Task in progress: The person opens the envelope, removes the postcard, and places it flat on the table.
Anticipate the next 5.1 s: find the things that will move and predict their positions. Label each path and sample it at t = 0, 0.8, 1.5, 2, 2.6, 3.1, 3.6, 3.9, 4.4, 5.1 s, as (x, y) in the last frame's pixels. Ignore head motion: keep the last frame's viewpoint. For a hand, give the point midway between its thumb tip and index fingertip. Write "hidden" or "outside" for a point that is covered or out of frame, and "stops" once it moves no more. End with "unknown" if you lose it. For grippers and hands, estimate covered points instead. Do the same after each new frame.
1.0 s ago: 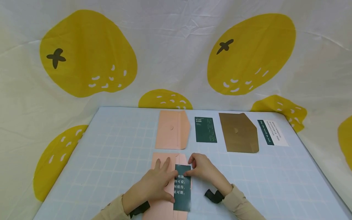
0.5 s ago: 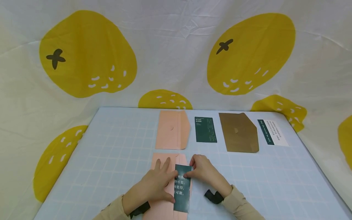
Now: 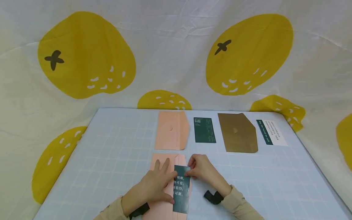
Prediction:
dark green postcard with four lines of white text: (180, 189) (181, 188) (184, 188) (187, 189) (198, 189) (208, 188) (211, 189) (211, 188) (209, 188) (205, 189)
left hand: (174, 193) (174, 192) (175, 193) (175, 192) (174, 192) (174, 191) (180, 193) (181, 197) unknown
right hand: (186, 174) (185, 170) (189, 170) (194, 171) (204, 171) (213, 170) (215, 169) (207, 189) unknown

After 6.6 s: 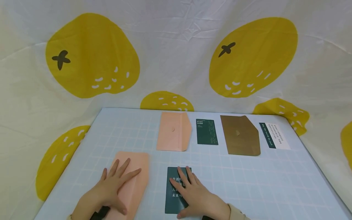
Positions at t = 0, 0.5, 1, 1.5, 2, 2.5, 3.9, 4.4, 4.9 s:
dark green postcard with four lines of white text: (179, 190) (166, 186) (154, 182) (147, 180) (140, 169) hidden (140, 132) (141, 128) (141, 128)
pink envelope: (127, 185) (112, 175) (107, 171) (108, 169) (106, 159) (106, 152) (110, 133) (111, 129) (111, 128)
left hand: (132, 192) (116, 181) (114, 181) (118, 180) (116, 170) (115, 163) (118, 141) (119, 136) (118, 136)

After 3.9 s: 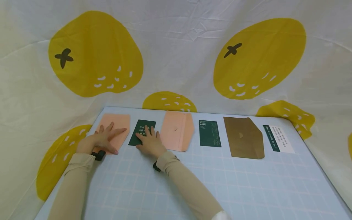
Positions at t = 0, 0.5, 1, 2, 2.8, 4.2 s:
left hand: (119, 142) (120, 136) (120, 136) (140, 139) (177, 147) (180, 149)

